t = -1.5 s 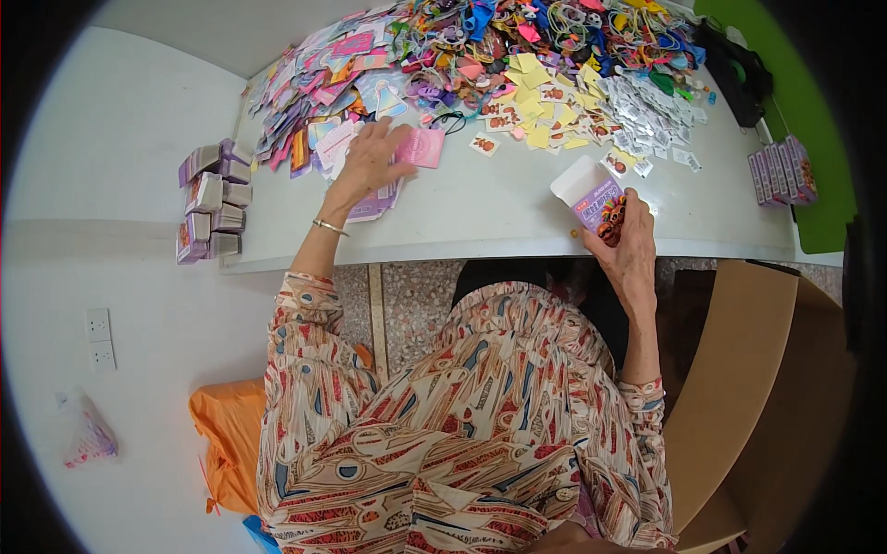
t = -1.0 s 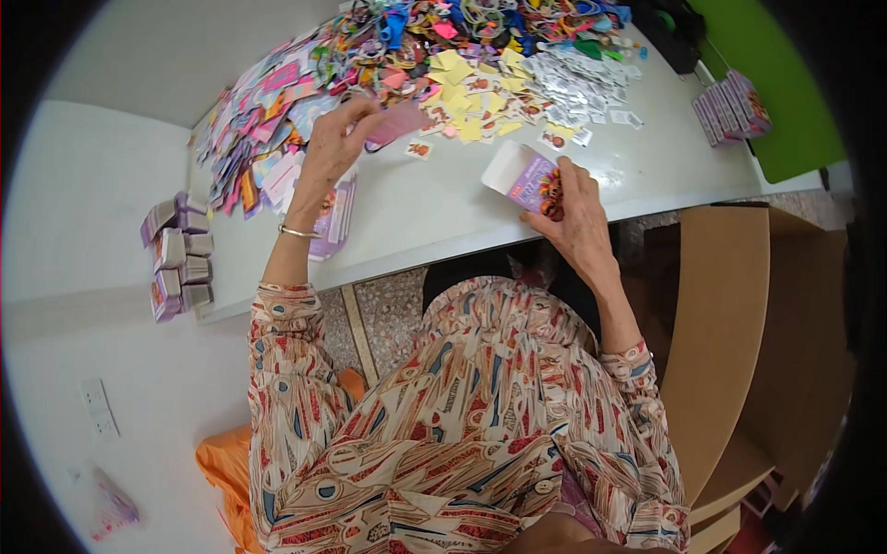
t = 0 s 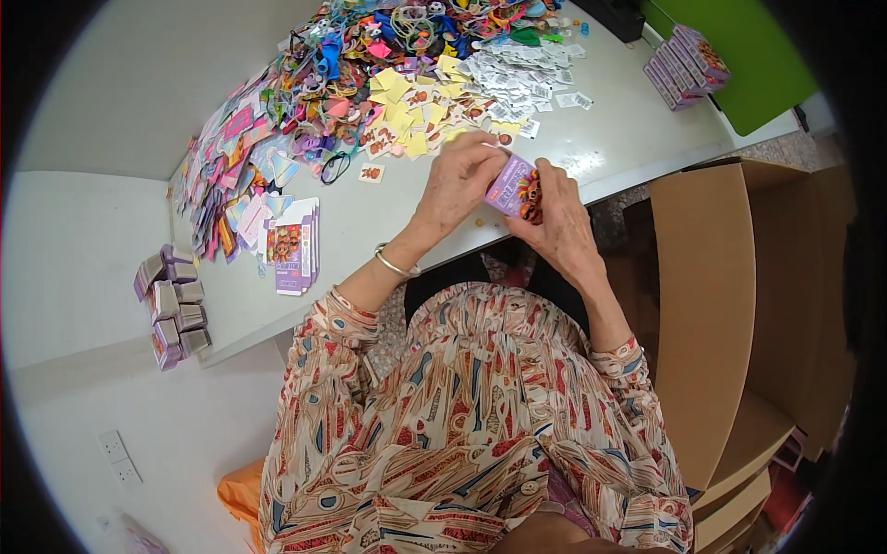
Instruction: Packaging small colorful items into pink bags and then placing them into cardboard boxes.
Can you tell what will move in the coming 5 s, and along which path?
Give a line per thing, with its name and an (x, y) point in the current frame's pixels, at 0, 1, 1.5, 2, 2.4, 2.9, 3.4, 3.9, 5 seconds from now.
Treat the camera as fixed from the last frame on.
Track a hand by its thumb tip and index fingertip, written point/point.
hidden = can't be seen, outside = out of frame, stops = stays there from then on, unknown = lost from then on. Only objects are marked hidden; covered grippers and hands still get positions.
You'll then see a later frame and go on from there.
purple printed carton: (516, 188) (550, 166) (621, 170) (622, 171) (597, 163) (565, 159) (498, 154) (460, 161) (451, 177)
small cartoon sticker: (503, 138) (526, 133) hidden hidden hidden hidden hidden hidden hidden
small white sachet: (575, 100) (575, 100) (584, 102) (587, 114) (589, 126) hidden hidden hidden hidden
black looped cord: (335, 168) (335, 168) (335, 168) (335, 168) (335, 168) (335, 168) (335, 168) (341, 164) (440, 170)
left hand: (499, 162)/(496, 155) (514, 121)/(510, 121) (573, 102)/(575, 94) (573, 94)/(579, 89) (583, 130)/(587, 124) (555, 128)/(554, 121) (479, 131)/(475, 122) (334, 174)/(318, 165) (419, 155)/(415, 147)
right hand: (516, 221)/(542, 162) (550, 198)/(580, 152) (608, 197)/(648, 167) (611, 197)/(648, 172) (587, 187)/(619, 157) (553, 184)/(583, 141) (490, 182)/(515, 134) (463, 194)/(487, 145) (457, 210)/(479, 164)

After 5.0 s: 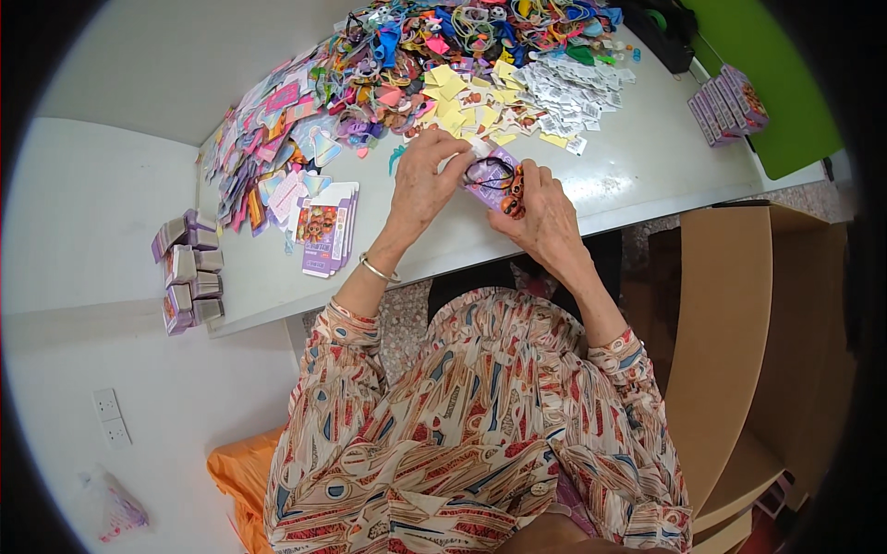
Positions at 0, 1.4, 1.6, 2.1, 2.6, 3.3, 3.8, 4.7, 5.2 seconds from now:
purple printed carton: (496, 181) (512, 183) (518, 183) (524, 181) (531, 170) (535, 190) (541, 193) (532, 214) (532, 217)
black looped cord: (488, 173) (495, 162) (506, 169) (514, 145) hidden hidden hidden hidden hidden
left hand: (468, 155)/(464, 147) (486, 151)/(484, 146) (491, 158)/(487, 145) (496, 161)/(497, 151) (485, 168)/(479, 145) (512, 194)/(515, 173) (521, 200)/(524, 171) (521, 201)/(524, 181) (517, 200)/(520, 185)
right hand: (498, 214)/(525, 173) (509, 217)/(538, 176) (512, 217)/(542, 172) (516, 212)/(548, 169) (518, 203)/(560, 157) (517, 217)/(544, 152) (524, 219)/(553, 157) (522, 238)/(543, 171) (521, 243)/(542, 173)

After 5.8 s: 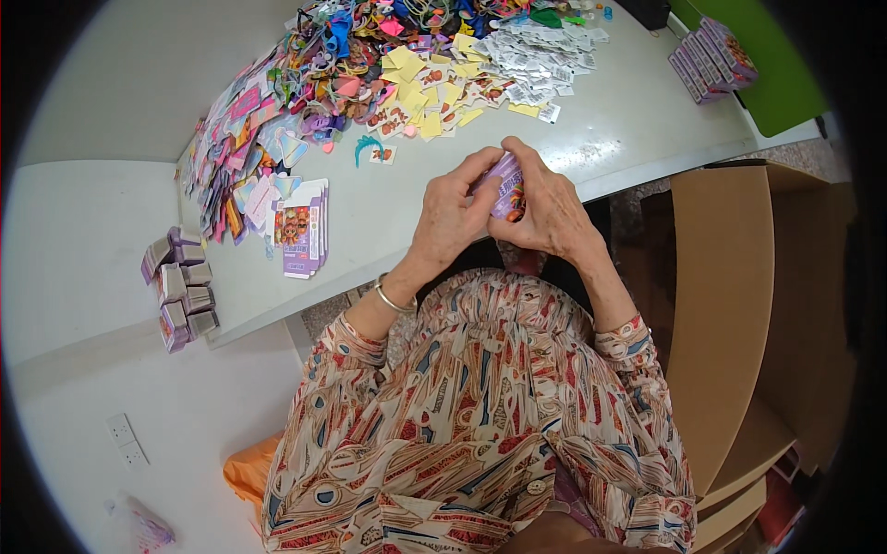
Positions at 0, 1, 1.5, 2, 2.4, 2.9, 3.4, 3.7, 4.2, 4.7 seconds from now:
purple printed carton: (506, 188) (504, 193) (507, 196) (517, 190) (597, 133) (617, 132) stops
purple printed carton: (301, 229) (301, 229) (301, 229) (301, 229) (301, 229) (312, 218) (408, 167) (444, 171) (454, 174) (478, 201)
left hand: (493, 181)/(496, 157) (496, 186)/(505, 150) (500, 187)/(511, 158) (511, 182)/(517, 152) (362, 184)/(329, 161) (338, 233)/(301, 207) (419, 209)/(365, 158) (416, 188)/(405, 158) (427, 189)/(410, 152) (453, 205)/(449, 170)
right hand: (498, 214)/(512, 139) (495, 226)/(513, 140) (499, 226)/(515, 144) (503, 209)/(524, 139) (587, 139)/(610, 88) (446, 229)/(444, 171) (424, 198)/(425, 183) (439, 184)/(462, 148) (444, 219)/(483, 161) (466, 237)/(483, 192)

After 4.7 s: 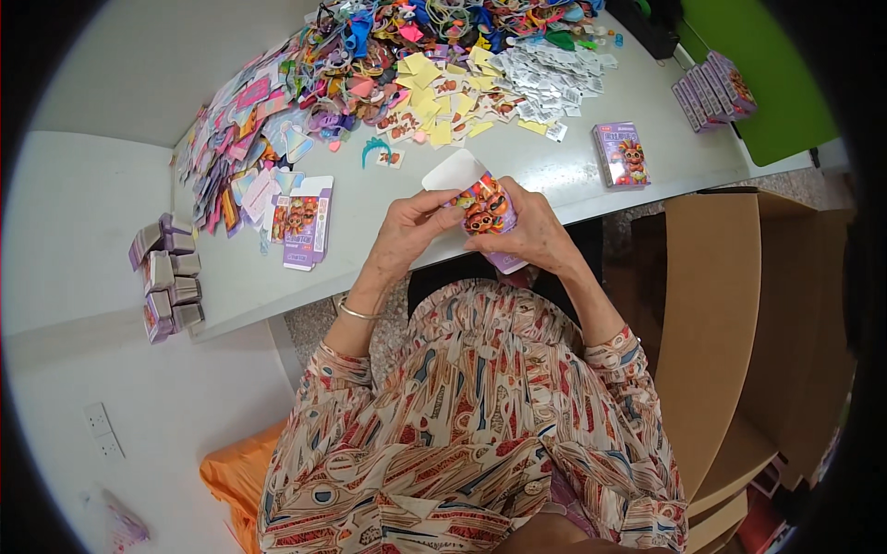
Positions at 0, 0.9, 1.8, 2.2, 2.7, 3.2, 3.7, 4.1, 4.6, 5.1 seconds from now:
purple printed carton: (484, 211) (492, 215) (497, 226) (497, 226) (506, 232) (513, 175) (518, 173) (517, 171) stops
left hand: (459, 213)/(457, 178) (480, 222)/(474, 165) (472, 201)/(478, 192) (465, 216)/(471, 194) (464, 204)/(468, 183) (409, 158)/(409, 147) (352, 143)/(354, 128) (393, 158)/(384, 151) (292, 151)/(280, 149) (309, 144)/(283, 114)
right hand: (470, 245)/(488, 202) (481, 246)/(493, 205) (485, 257)/(492, 211) (485, 256)/(493, 213) (497, 242)/(505, 189) (498, 210)/(520, 152) (521, 205)/(543, 149) unknown

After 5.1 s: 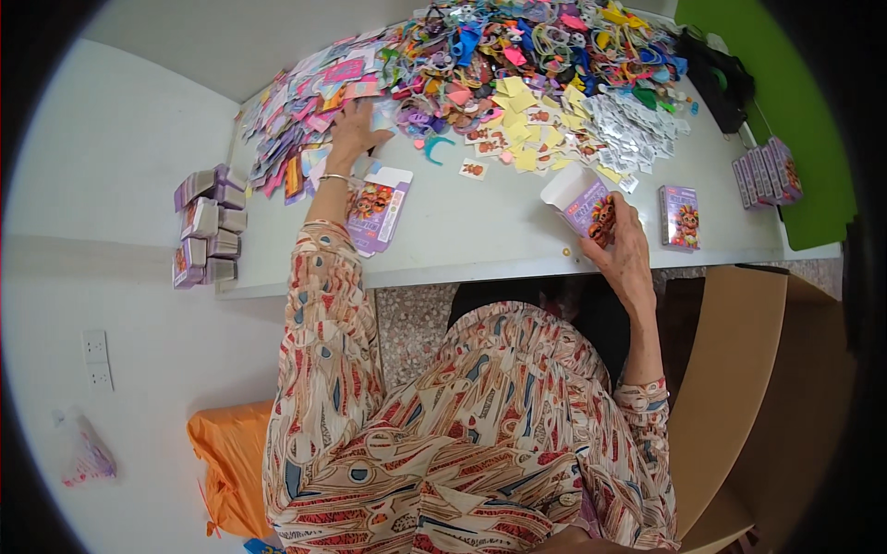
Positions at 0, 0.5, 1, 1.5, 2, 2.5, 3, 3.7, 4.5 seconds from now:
purple printed carton: (586, 206) (582, 201) (572, 206) (575, 202) (574, 199) (570, 199) (626, 236) (630, 228) (639, 235)
flat pale blue packet: (380, 116) (440, 116) (559, 189) hidden hidden hidden hidden hidden hidden
small cartoon sticker: (473, 169) (473, 169) (473, 169) (473, 169) (472, 167) (471, 169) (526, 163) (624, 159) (631, 213)
left hand: (387, 135)/(368, 99) (406, 102)/(403, 106) (547, 177)/(545, 177) (428, 148)/(419, 144) (473, 171)/(463, 157) (467, 168)/(457, 157) (595, 149)/(585, 145) (613, 150)/(608, 138) (596, 155)/(590, 149)
right hand: (587, 240)/(616, 194) (586, 239)/(614, 192) (576, 241)/(602, 191) (578, 240)/(604, 191) (578, 239)/(604, 191) (577, 238)/(603, 193) (620, 270)/(659, 230) (624, 266)/(658, 232) (629, 266)/(670, 231)

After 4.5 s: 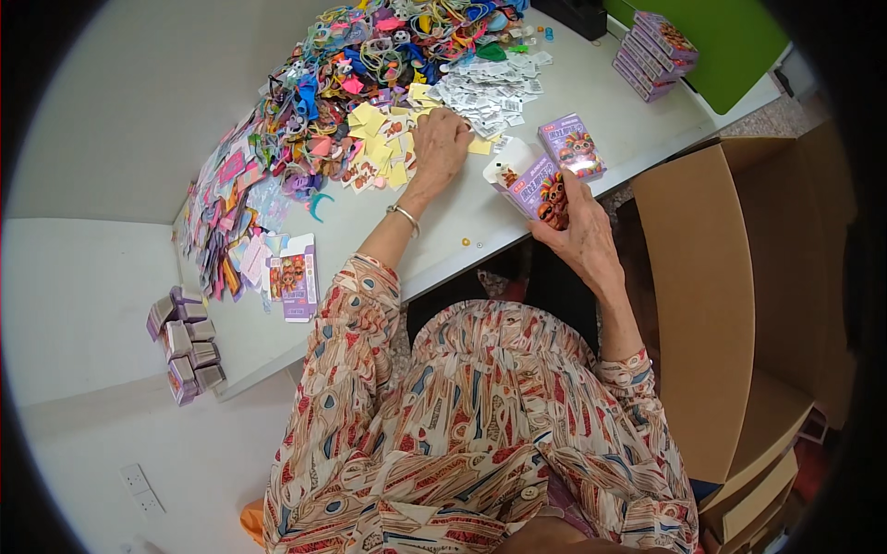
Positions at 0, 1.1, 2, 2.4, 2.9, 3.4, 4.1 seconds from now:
purple printed carton: (535, 190) (484, 189) (469, 195) (456, 199) (459, 200) (457, 196) (451, 208)
teal toy headband: (319, 204) (319, 204) (319, 204) (319, 204) (319, 204) (323, 198) (399, 161)
coral pink fabric piece: (320, 147) (323, 149) (310, 152) (411, 170) (442, 199) (445, 192) (433, 206)
left hand: (468, 134)/(461, 131) (332, 144)/(324, 137) (288, 146)/(291, 141) (382, 160)/(384, 151) (443, 199)/(436, 193) (319, 199)/(312, 200) (388, 180)/(383, 183)
right hand: (538, 224)/(567, 169) (489, 225)/(510, 173) (481, 232)/(502, 172) (466, 233)/(481, 176) (473, 236)/(484, 179) (468, 232)/(483, 181) (460, 242)/(479, 195)

